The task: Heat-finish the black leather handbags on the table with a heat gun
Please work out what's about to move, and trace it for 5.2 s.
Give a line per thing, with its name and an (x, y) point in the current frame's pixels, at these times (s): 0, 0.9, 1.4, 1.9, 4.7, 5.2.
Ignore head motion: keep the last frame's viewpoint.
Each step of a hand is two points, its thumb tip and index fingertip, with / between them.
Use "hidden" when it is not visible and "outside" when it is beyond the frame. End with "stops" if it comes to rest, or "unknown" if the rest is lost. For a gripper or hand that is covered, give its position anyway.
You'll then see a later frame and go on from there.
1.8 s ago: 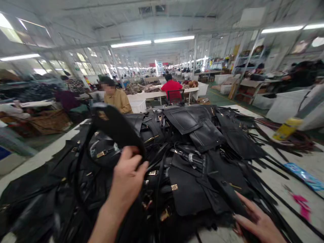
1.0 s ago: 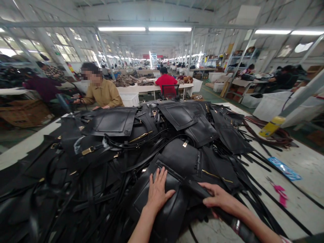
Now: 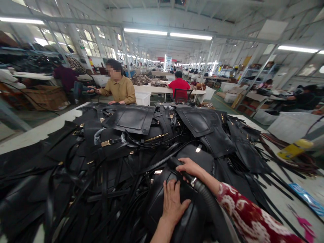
black heat gun nozzle with hose: (188, 175) (165, 240) outside outside hidden hidden
black leather handbag with gold zipper: (181, 186) (181, 196) (182, 194) (179, 192) (140, 112) (150, 125)
black leather handbag with gold zipper: (230, 181) (230, 181) (230, 181) (230, 181) (230, 181) (207, 178)
left hand: (188, 201)/(181, 182) (133, 221)/(135, 223) (140, 216)/(143, 213) (171, 237)/(170, 236) (140, 69)/(136, 70) (188, 154)/(186, 151)
right hand: (177, 169)/(175, 164) outside/(151, 217) outside/(162, 218) outside/(205, 228) unknown

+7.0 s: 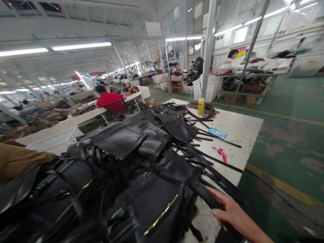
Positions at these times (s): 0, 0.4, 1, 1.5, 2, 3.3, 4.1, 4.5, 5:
black heat gun nozzle with hose: (213, 203) (210, 198) (192, 196) (185, 198) (163, 190) outside outside outside outside
black leather handbag with gold zipper: hidden (146, 210) (134, 211) (134, 211) (140, 218) hidden outside outside (114, 236)
right hand: (214, 214)/(204, 189) (213, 204)/(202, 185) (189, 200)/(179, 186) (184, 202)/(177, 187) (158, 192)/(152, 182) outside outside/(134, 242) outside/(138, 239) outside

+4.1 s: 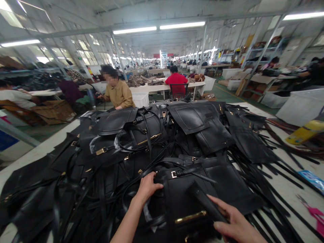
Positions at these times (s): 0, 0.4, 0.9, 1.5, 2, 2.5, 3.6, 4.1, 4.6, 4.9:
black heat gun nozzle with hose: (213, 211) (220, 211) (216, 220) (209, 231) (210, 229) (234, 216) (224, 220) (216, 216) (229, 228) (215, 229)
black leather handbag with gold zipper: (182, 199) (180, 188) (175, 176) (177, 177) (176, 173) (170, 168) (180, 177) stops
left hand: (160, 185)/(158, 174) (161, 174)/(158, 175) (162, 166)/(160, 167) (162, 166)/(159, 168) (161, 168)/(158, 170) (166, 153)/(163, 151) (183, 199)/(180, 183) (183, 200)/(178, 183) (182, 204)/(179, 186) (180, 204)/(178, 185)
right hand: (217, 223)/(206, 195) (226, 229)/(212, 196) (223, 237)/(204, 203) outside/(205, 214) outside/(209, 216) (250, 242)/(233, 204) (224, 230)/(209, 200) (214, 224)/(203, 196) outside/(212, 207) outside/(210, 216)

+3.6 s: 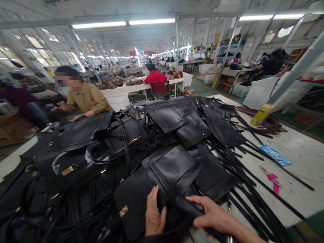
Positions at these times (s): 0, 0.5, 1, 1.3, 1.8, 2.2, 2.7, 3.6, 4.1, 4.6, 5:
black heat gun nozzle with hose: (198, 215) (191, 215) (202, 223) (191, 227) (201, 199) (215, 202) (218, 178) (222, 179) (207, 182) (248, 188) (249, 183)
black leather handbag with gold zipper: (162, 181) (164, 181) (164, 181) (164, 181) (164, 181) (164, 181) (163, 175) (168, 174) (173, 170) (177, 167) (177, 167)
left hand: (163, 205)/(157, 189) (162, 206)/(156, 189) (161, 211)/(156, 193) (160, 211)/(156, 191) (167, 208)/(164, 192) (164, 201)/(168, 187) (191, 188)/(193, 177) (225, 209)/(224, 207) unknown
right hand: (198, 227)/(185, 199) (188, 224)/(179, 196) (205, 238)/(188, 206) outside/(186, 215) (206, 215)/(194, 188) (219, 214)/(209, 189) (211, 171)/(207, 165) (216, 175)/(213, 163) (221, 200)/(213, 177) (268, 216)/(247, 191) (264, 201)/(241, 170)

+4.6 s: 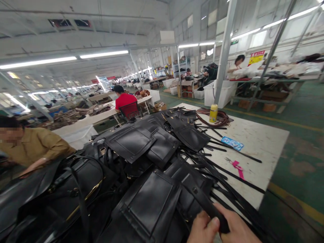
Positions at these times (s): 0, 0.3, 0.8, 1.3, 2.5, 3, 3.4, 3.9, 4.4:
black heat gun nozzle with hose: (208, 206) (208, 197) (196, 191) hidden hidden outside outside outside outside
black leather handbag with gold zipper: (147, 211) (147, 211) (147, 211) (145, 209) (148, 229) outside outside outside outside
left hand: (217, 223)/(214, 211) (182, 202)/(179, 192) (176, 207)/(177, 198) (153, 190)/(152, 181) (129, 208)/(131, 200) outside outside outside outside
right hand: (227, 233)/(208, 208) (221, 214)/(200, 185) (201, 203)/(183, 183) unknown

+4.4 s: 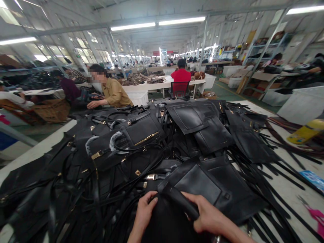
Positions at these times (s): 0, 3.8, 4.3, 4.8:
black heat gun nozzle with hose: (190, 208) (236, 185) (205, 194) (260, 187)
black leather handbag with gold zipper: (188, 194) (190, 186) (194, 182) (173, 143)
left hand: (158, 199)/(159, 195) (169, 180)/(168, 181) (178, 192)/(173, 182) (164, 158)/(159, 148)
right hand: (198, 234)/(178, 199) (236, 194)/(220, 174) (219, 218)/(196, 192) (263, 203)/(247, 168)

